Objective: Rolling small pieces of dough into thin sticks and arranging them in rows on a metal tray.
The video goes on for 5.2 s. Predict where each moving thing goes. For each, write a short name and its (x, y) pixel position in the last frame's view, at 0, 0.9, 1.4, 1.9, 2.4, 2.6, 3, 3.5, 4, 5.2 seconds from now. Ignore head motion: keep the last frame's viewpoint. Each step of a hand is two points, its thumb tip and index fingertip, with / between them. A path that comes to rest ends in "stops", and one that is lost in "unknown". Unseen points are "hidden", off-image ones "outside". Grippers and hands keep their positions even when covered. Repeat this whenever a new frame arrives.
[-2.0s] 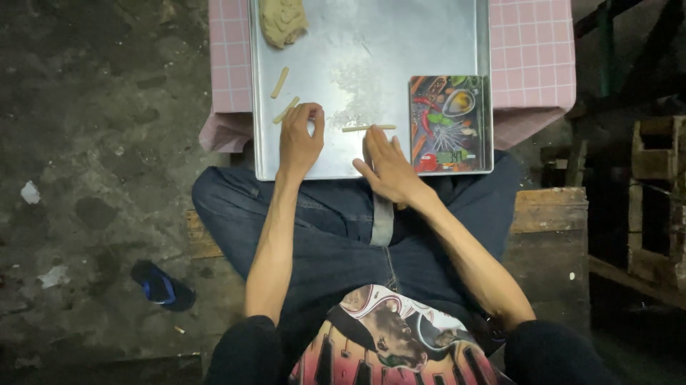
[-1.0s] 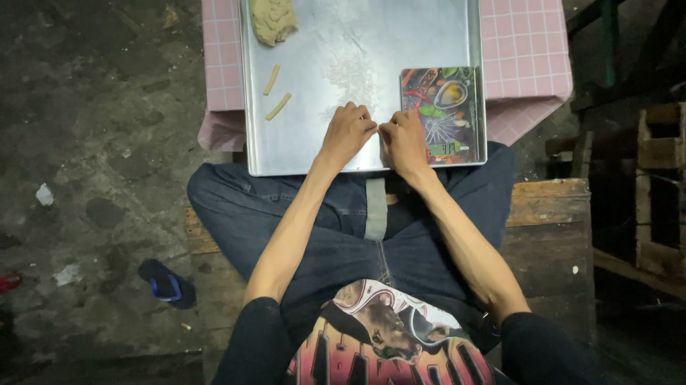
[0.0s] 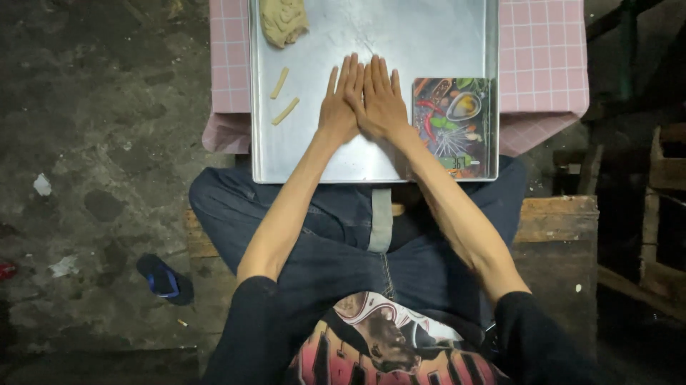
long thin dough stick: hidden (358, 108) (367, 78) (367, 105) (373, 84) (373, 109) (375, 76) (370, 104) (375, 63) (368, 106)
left hand: (371, 100)/(364, 63) (391, 133)/(383, 98) (406, 75)/(396, 47) (402, 128)/(391, 94) (418, 85)/(403, 54) (404, 138)/(396, 105) (420, 76)/(407, 44) (407, 138)/(399, 102) (428, 51)/(411, 18) (396, 119)/(385, 87)
right hand: (346, 93)/(366, 62) (510, 135)/(511, 110) (549, 145)/(542, 137) (553, 146)/(542, 141) (555, 147)/(546, 142) (554, 145)/(543, 140) (549, 146)/(541, 139) stops

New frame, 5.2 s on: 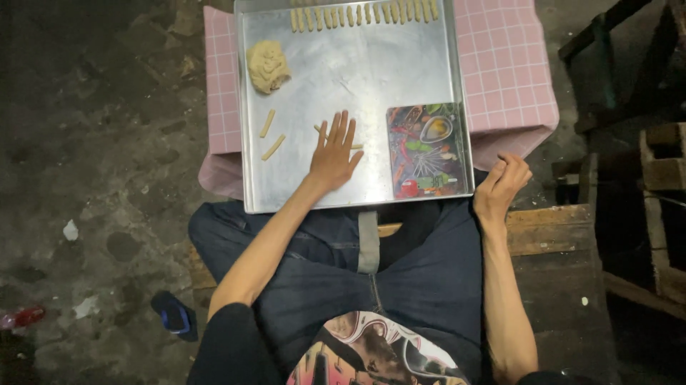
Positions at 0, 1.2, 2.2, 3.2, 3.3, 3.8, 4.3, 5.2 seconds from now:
long thin dough stick: (339, 139) (330, 110) (312, 137) (309, 142) (311, 142) (315, 144) (352, 151) (354, 155)
left hand: (365, 149)/(354, 121) (360, 115)/(346, 88) (302, 143)/(301, 127) (297, 141)/(298, 137) (300, 141)/(299, 137) (312, 144)/(308, 137) (336, 144)/(336, 137) (354, 154)/(354, 150)
right hand: (502, 161)/(498, 156) (505, 165)/(500, 159) outside/(384, 384) (358, 232)/(387, 224) (348, 174)/(355, 165) (332, 148)/(336, 143) (374, 148)/(373, 142) (358, 151)/(357, 147)

